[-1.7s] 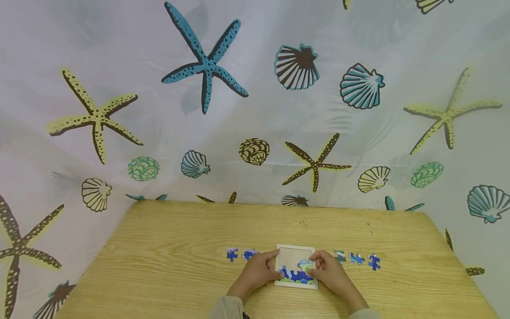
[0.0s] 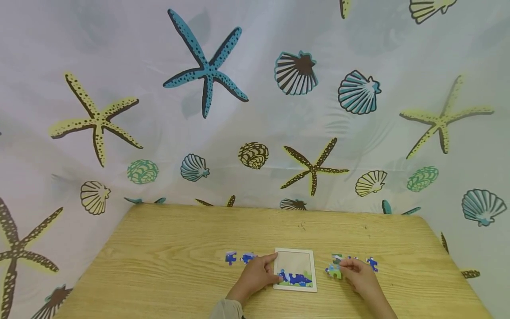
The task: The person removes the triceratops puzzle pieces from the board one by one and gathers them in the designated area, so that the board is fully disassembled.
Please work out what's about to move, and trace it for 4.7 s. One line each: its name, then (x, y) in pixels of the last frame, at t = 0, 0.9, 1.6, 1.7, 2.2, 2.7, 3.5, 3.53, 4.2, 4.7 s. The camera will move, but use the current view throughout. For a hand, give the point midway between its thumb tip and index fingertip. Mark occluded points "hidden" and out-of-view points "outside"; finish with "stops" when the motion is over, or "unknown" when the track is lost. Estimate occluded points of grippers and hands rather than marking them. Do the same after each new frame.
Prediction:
green and light blue puzzle piece: (334, 271) (342, 278) stops
right hand: (317, 256) (324, 261) (322, 258) (319, 257) (288, 259) (285, 262) (286, 257) stops

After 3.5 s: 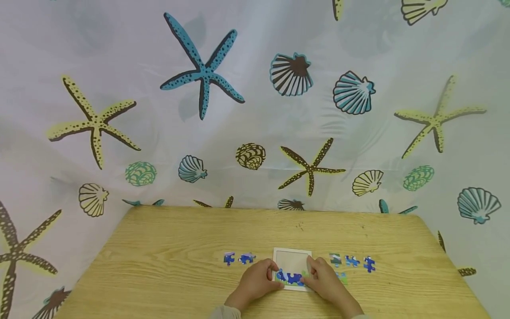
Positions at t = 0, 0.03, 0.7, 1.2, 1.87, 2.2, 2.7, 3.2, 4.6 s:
blue and green corner puzzle piece: (281, 277) (281, 278) (281, 279) (281, 279) (282, 279) (282, 279) (249, 283) (228, 280) (229, 278)
left hand: (265, 266) (265, 266) (265, 268) (265, 268) (265, 267) (264, 264) (235, 267) (218, 263) (260, 266)

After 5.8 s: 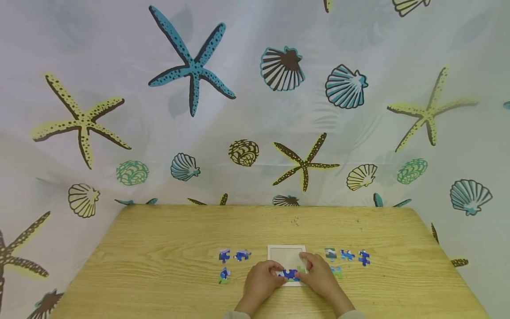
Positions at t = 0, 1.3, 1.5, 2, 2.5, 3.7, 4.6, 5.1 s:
dark blue edge puzzle piece: (288, 275) (288, 275) (289, 276) (285, 277) (258, 276) (245, 273) stops
left hand: (269, 264) (269, 264) (269, 263) (264, 262) (239, 262) (233, 255) (278, 263) (281, 263)

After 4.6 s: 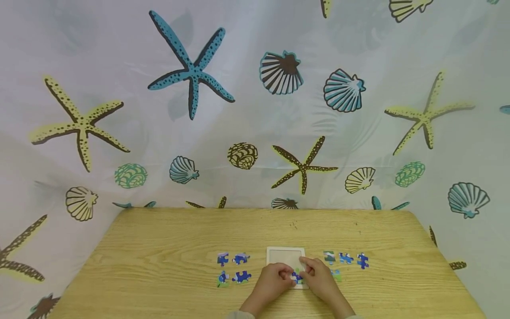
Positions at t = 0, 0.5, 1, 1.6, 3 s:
green and purple-blue corner puzzle piece: (297, 277) (298, 277) (298, 277) (296, 276) (230, 300)
left hand: (277, 266) (280, 266) (280, 266) (276, 261) (218, 282)

